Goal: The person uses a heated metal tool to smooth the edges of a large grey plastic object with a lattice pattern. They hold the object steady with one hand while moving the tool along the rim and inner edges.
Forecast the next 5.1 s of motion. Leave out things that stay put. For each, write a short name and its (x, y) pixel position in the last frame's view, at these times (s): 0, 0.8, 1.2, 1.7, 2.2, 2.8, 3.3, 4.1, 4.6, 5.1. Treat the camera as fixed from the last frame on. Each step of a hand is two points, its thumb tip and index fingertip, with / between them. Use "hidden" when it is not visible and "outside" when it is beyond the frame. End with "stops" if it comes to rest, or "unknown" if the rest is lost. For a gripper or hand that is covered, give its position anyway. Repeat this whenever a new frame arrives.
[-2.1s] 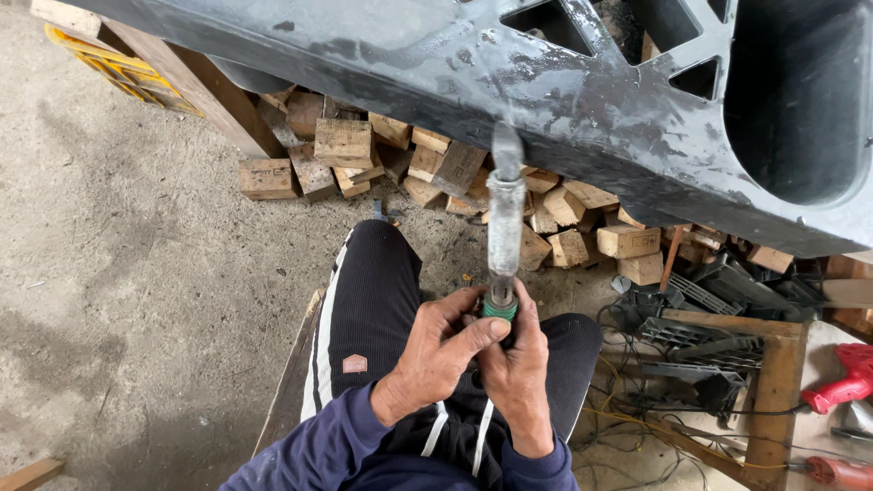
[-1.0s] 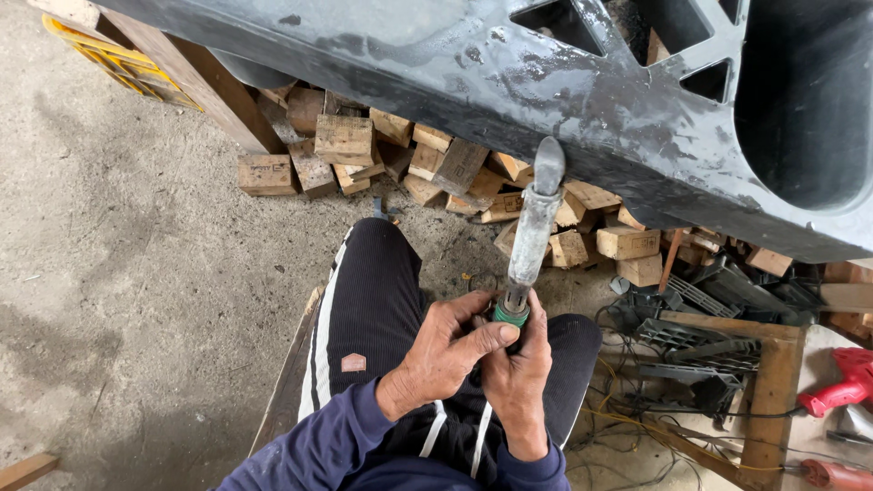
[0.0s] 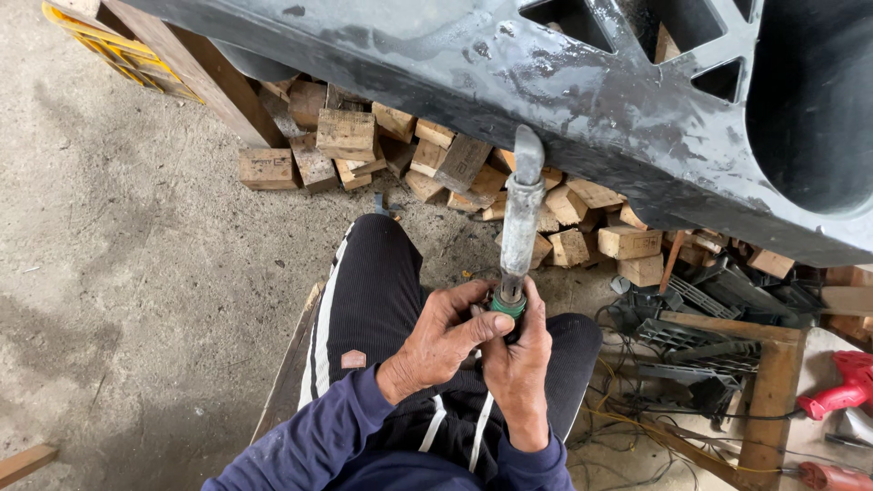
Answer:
green-handled soldering iron: (518, 241) (533, 249) (531, 254) (515, 252) (549, 261) (536, 249) (518, 242) (544, 248) (557, 262) (547, 257)
left hand: (504, 322)/(517, 300) (514, 326)/(522, 302) (514, 332)/(520, 310) (507, 325)/(517, 302) (532, 333)/(533, 312) (519, 330)/(524, 307) (510, 325)/(519, 304) (524, 331)/(528, 304) (539, 338)/(541, 311) (539, 337)/(539, 309)
right hand: (486, 312)/(521, 276) (493, 316)/(530, 283) (491, 321)/(527, 288) (486, 316)/(522, 283) (499, 321)/(539, 293) (494, 321)/(531, 286) (485, 318)/(519, 281) (494, 323)/(534, 288) (505, 327)/(547, 295) (501, 327)/(534, 292)

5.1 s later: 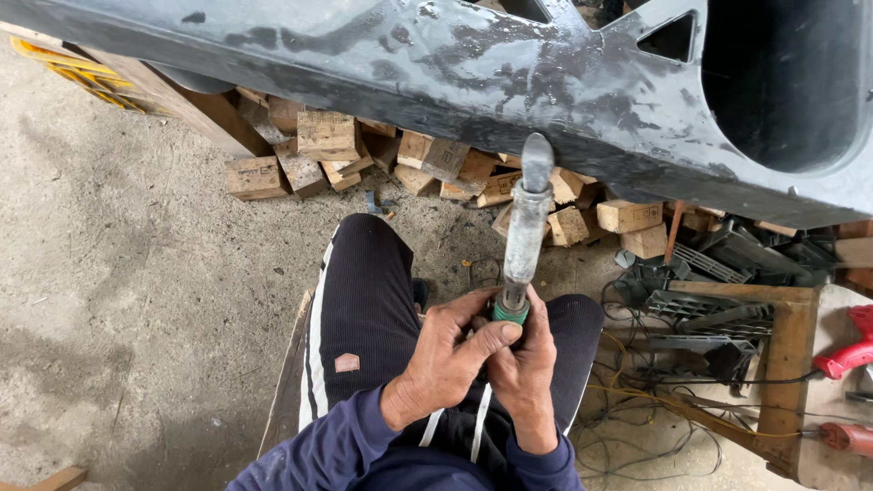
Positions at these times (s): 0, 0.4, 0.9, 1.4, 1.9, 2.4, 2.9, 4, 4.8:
green-handled soldering iron: (524, 245) (498, 240) (504, 247) (517, 257) (547, 269) (524, 271) (543, 277) (526, 273) (548, 277)
left hand: (516, 329)/(519, 300) (495, 322)/(500, 298) (503, 321)/(509, 301) (508, 326)/(516, 301) (531, 344)/(534, 312) (520, 343)/(525, 319) (533, 352)/(535, 326) (531, 358)/(531, 342) (540, 360)/(539, 334)
right hand: (487, 321)/(517, 282) (477, 316)/(504, 275) (491, 315)/(518, 276) (482, 313)/(516, 281) (497, 328)/(534, 297) (492, 331)/(524, 296) (499, 337)/(537, 302) (500, 349)/(529, 304) (500, 352)/(528, 311)

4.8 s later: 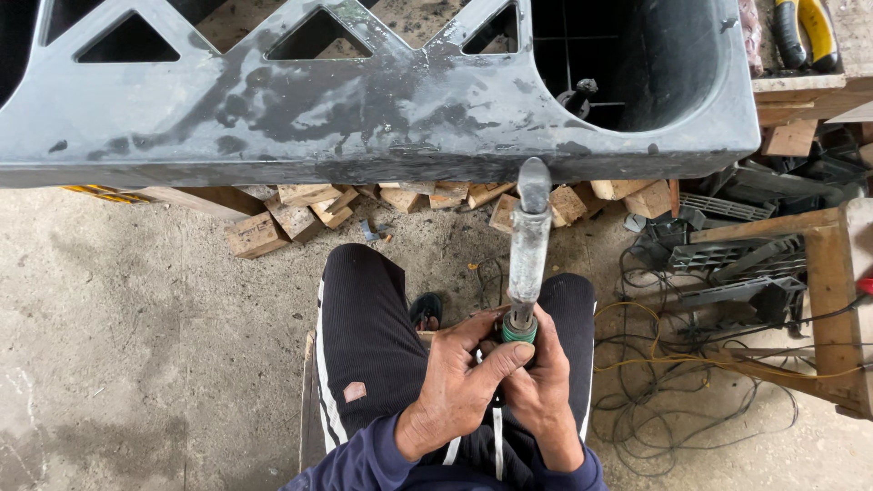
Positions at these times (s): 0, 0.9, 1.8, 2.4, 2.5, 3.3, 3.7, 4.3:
green-handled soldering iron: (527, 266) (504, 279) (519, 265) (523, 262) (531, 268) (503, 264) (511, 264) (485, 255)
left hand: (528, 351)/(526, 325) (518, 350)/(522, 322) (521, 348)/(528, 315) (523, 345)/(530, 316) (524, 346)/(527, 313) (507, 340)/(515, 308) (513, 340)/(522, 308) (492, 338)/(500, 311)
right hand: (500, 350)/(521, 304) (493, 344)/(519, 299) (499, 338)/(529, 296) (498, 339)/(528, 296) (501, 338)/(530, 296) (490, 329)/(510, 288) (492, 333)/(518, 291) (476, 334)/(492, 287)

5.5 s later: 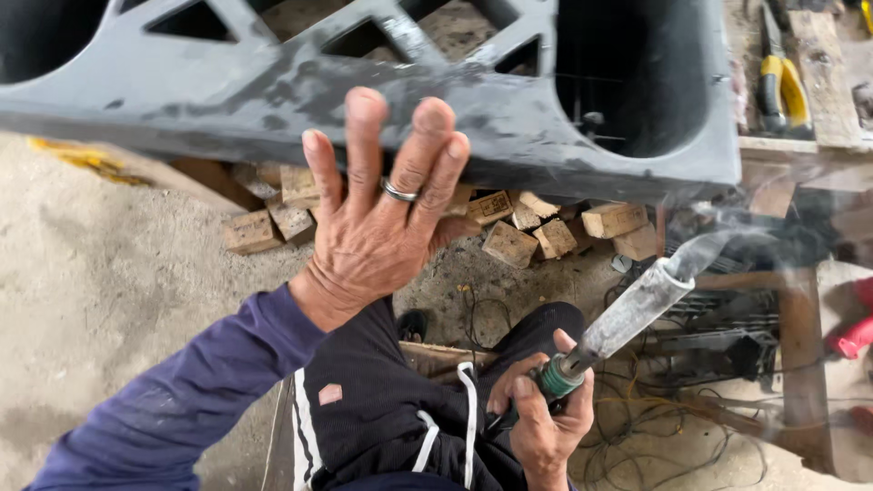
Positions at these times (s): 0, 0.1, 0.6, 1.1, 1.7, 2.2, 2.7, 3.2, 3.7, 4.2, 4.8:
green-handled soldering iron: (617, 325) (624, 328) (678, 313) (668, 302) (695, 268) (700, 272) (679, 278) (593, 247) (575, 274) (614, 297) (594, 302)
grey plastic lattice pallet: (375, 79) (375, 79) (375, 27) (370, 30) (376, 29) (371, 44) outside (185, 73) outside outside outside
left hand: (466, 217)/(464, 135) (508, 217)/(524, 114) (723, 201)/(629, 140) (743, 176)/(659, 146) (717, 245)/(653, 203) (627, 368)/(589, 315) (336, 360)/(324, 284) (95, 307)/(82, 286) (485, 57)/outside outside (342, 26)/outside
right hand: (522, 378)/(561, 330) (528, 377)/(564, 333) (579, 360)/(614, 323) (587, 350)/(621, 313) (603, 329)/(636, 309) (618, 327)/(652, 300) (595, 320)/(627, 287) (531, 307)/(556, 267) (513, 329)/(539, 291) (542, 347)/(575, 312) (527, 353)/(559, 319)

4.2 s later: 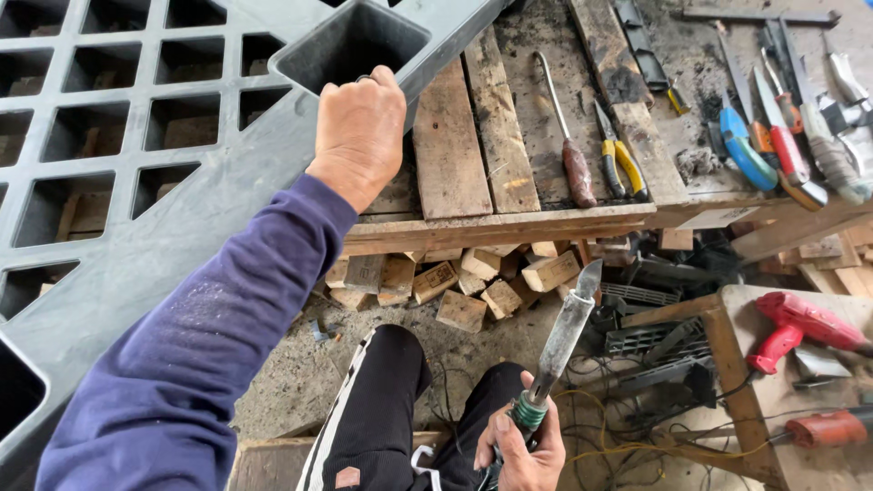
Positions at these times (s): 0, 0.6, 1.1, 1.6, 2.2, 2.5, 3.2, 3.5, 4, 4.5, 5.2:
green-handled soldering iron: (555, 355) (542, 362) (514, 364) (500, 351) (472, 339) (434, 319) (421, 320) (425, 322) (458, 314) (436, 312) (478, 325)
grey plastic lattice pallet: (150, 150) (116, 81) (228, 167) (240, 218) (203, 240) (179, 248) (184, 242) (181, 244) (190, 248) (322, 195) (316, 121)
left hand: (380, 121)/(378, 95) (270, 182)/(233, 160) (105, 383)/(69, 346) (282, 363)/(206, 265) (393, 246)/(371, 178) (327, 192)/(323, 175) (340, 188)/(327, 178) (324, 191)/(321, 163) (303, 184)/(302, 173) (283, 199)/(285, 163) (361, 249)/(332, 161)
right hand: (502, 418)/(527, 376) (492, 426)/(516, 385) (469, 429)/(487, 381) (462, 430)/(475, 372) (471, 420)/(470, 369) (441, 398)/(440, 350) (426, 390)/(432, 343) (437, 396)/(440, 347) (493, 393)/(491, 342) (443, 376)/(447, 331) (471, 378)/(467, 344)

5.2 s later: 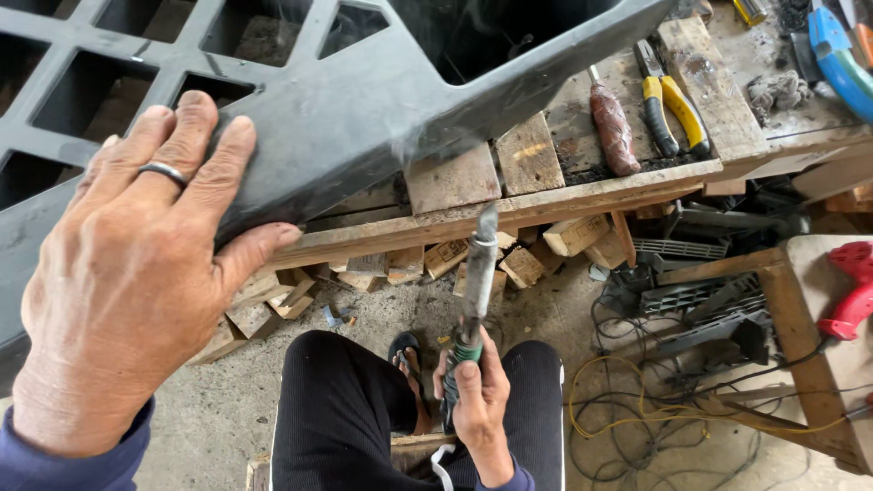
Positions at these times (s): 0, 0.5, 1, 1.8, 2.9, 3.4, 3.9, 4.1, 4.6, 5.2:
green-handled soldering iron: (475, 303) (507, 308) (540, 303) (496, 337) (481, 291) (518, 348) (493, 380) (482, 421) (499, 328) (457, 290)
grey plastic lattice pallet: (232, 75) (238, 69) (233, 85) (210, 212) (220, 214) (227, 184) stops
left hand: (298, 242)/(242, 130) (503, 113)/(478, 29) (468, 186)/(443, 156) (416, 366)/(411, 341) (313, 299)/(344, 289) (486, 345)/(468, 306) (525, 271)/(513, 219) (514, 323)/(501, 271) (363, 398)/(361, 367) (363, 436)/(374, 412)
right hand: (466, 363)/(463, 323) (501, 368)/(495, 332) (526, 368)/(521, 328) (487, 404)/(487, 358) (472, 378)/(481, 328) (503, 396)/(490, 369) (487, 380)/(483, 370) (489, 386)/(483, 366) (495, 402)/(491, 358) (466, 337)/(463, 302)

